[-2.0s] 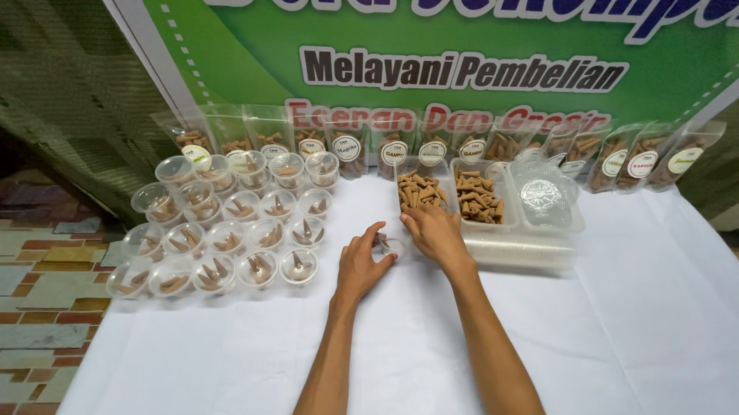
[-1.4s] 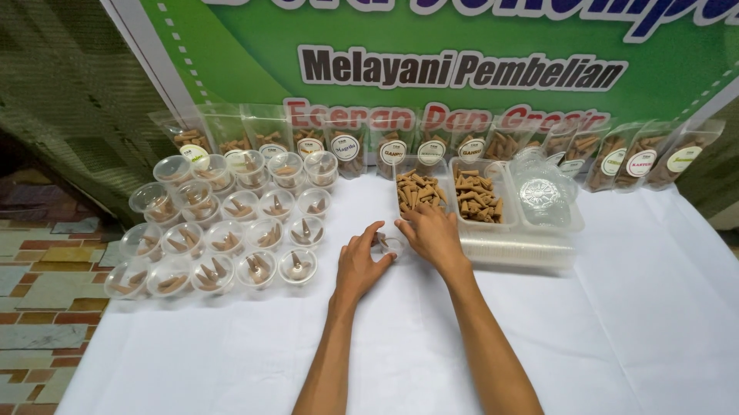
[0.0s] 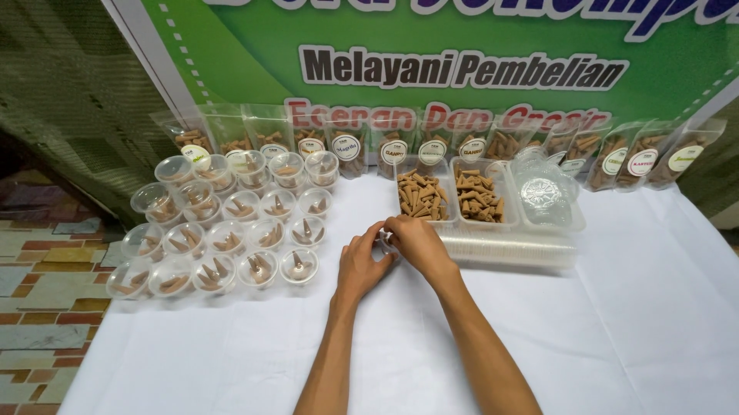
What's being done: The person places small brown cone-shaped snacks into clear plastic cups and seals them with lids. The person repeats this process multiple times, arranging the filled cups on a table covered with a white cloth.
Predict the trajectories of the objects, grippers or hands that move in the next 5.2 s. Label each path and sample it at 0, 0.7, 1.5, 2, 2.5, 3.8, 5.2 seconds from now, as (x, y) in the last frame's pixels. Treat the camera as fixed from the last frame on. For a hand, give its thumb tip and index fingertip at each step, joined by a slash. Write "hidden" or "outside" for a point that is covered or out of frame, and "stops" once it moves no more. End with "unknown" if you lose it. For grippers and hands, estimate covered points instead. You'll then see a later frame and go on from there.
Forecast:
right hand: (395, 240)/(388, 233) (396, 240)/(388, 235) (425, 209)/(425, 205) (416, 209)/(415, 205) (415, 210)/(414, 210) (412, 205)/(415, 200) (397, 246)/(395, 247)

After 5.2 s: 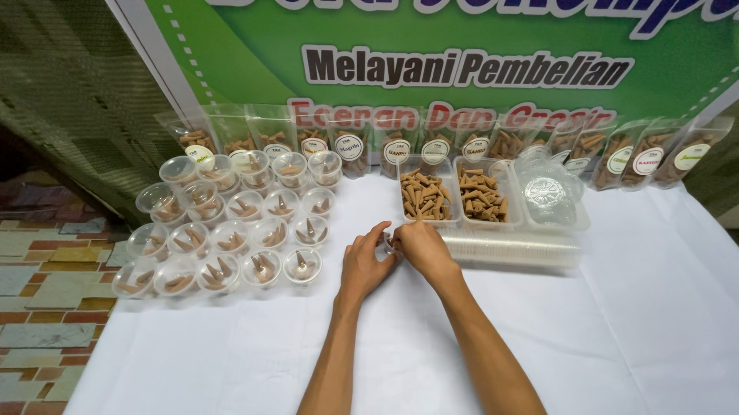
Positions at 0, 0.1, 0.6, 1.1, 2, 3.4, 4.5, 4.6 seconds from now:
small clear plastic cup: (388, 247) (388, 247) (391, 246) (391, 247) (390, 246) (388, 244) (453, 235) (478, 233)
left hand: (394, 257)/(389, 224) (393, 257)/(389, 224) (396, 257)/(389, 223) (397, 256)/(388, 223) (397, 256)/(388, 223) (397, 256)/(389, 223) (455, 252)/(444, 217) (476, 253)/(468, 217)
right hand: (400, 246)/(399, 247) (400, 246)/(398, 246) (403, 230)/(399, 225) (416, 212)/(416, 212) (418, 220)/(412, 216) (403, 241)/(400, 239) (463, 236)/(457, 231) (487, 237)/(481, 231)

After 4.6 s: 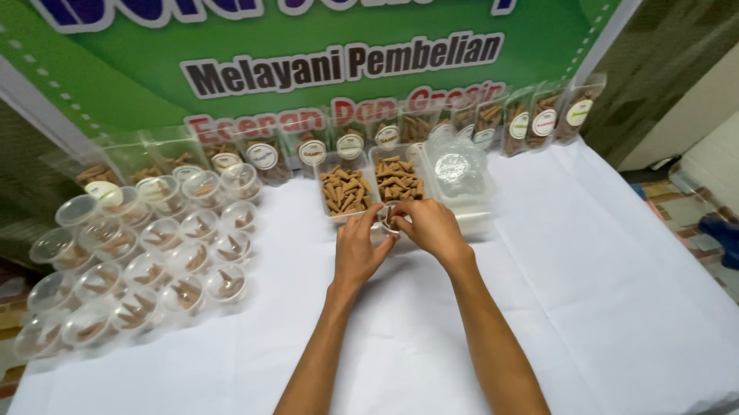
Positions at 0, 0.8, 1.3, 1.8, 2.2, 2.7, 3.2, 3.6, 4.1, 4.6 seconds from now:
small clear plastic cup: (390, 219) (430, 203) (407, 210) (312, 264) (303, 261) stops
round clear plastic lid: hidden (472, 183) (466, 179) (352, 235) (323, 271) (318, 281) (317, 279) (319, 279) (324, 285) (322, 290)
small brown cone: hidden hidden (400, 208) (313, 250) stops
small brown cone: hidden hidden (407, 220) (322, 260) (314, 255) hidden hidden hidden (315, 256) (315, 256)
left hand: (396, 238)/(381, 205) (432, 222)/(420, 189) (408, 231)/(391, 196) (321, 274)/(300, 244) (313, 272)/(291, 242) (312, 261)/(300, 248) (310, 260)/(311, 256) (310, 262)/(313, 257) (315, 269)/(317, 265) (316, 274)/(317, 268)
right hand: (398, 220)/(394, 216) (470, 190)/(467, 183) (474, 179)/(471, 173) (358, 236)/(352, 228) (329, 270)/(327, 266) (330, 270)/(326, 266) (334, 269)/(329, 260) (333, 265)/(327, 254) (332, 263)/(326, 261) (328, 267)/(318, 258)

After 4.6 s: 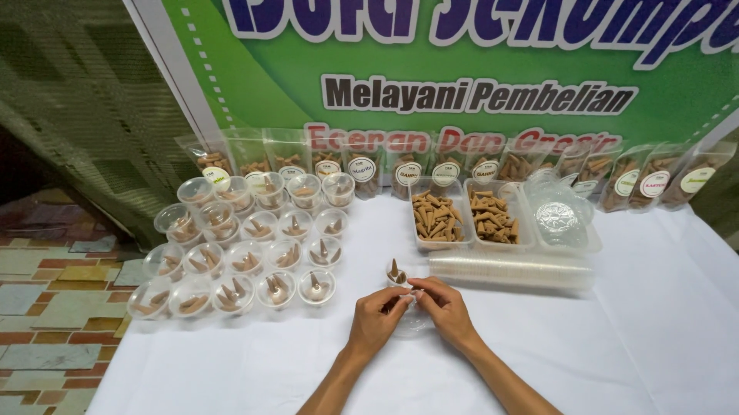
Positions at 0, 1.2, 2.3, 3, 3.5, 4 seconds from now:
right hand: (418, 293)/(407, 282) (421, 296)/(408, 288) (418, 298)/(414, 296) (419, 298)/(417, 298) (422, 300)/(412, 288) (422, 300)/(413, 295)

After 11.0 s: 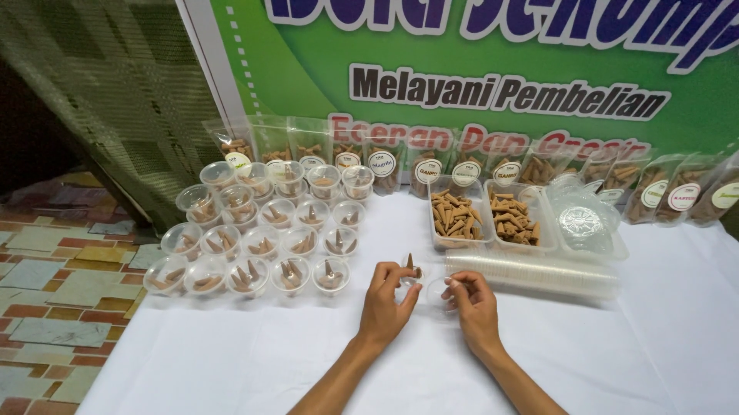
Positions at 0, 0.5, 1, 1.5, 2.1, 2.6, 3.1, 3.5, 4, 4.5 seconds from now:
small clear plastic cup: (412, 273) (415, 279) (424, 285) (417, 287) (417, 287) (416, 288) (417, 290) (431, 283) (432, 284) (427, 288)
round clear plastic lid: (441, 295) (450, 279) (432, 278) (422, 281) (422, 281) (420, 281) (421, 284) (433, 276) (433, 279) (427, 282)
small brown cone: (410, 262) (413, 268) (425, 278) hidden hidden hidden hidden hidden hidden hidden
left hand: (417, 286)/(414, 274) (415, 290)/(411, 279) (426, 299)/(423, 284) (427, 297)/(418, 279) (426, 297)/(414, 283) (424, 299)/(414, 282) (422, 299)/(420, 272) (426, 296)/(419, 267) (431, 297)/(422, 267) (423, 291)/(418, 267)
right hand: (452, 282)/(451, 279) (459, 283)/(454, 269) (437, 292)/(434, 266) (428, 298)/(423, 270) (427, 299)/(422, 272) (427, 301)/(417, 280) (427, 301)/(417, 280) (437, 295)/(443, 262) (437, 294)/(442, 265) (435, 296)/(436, 272)

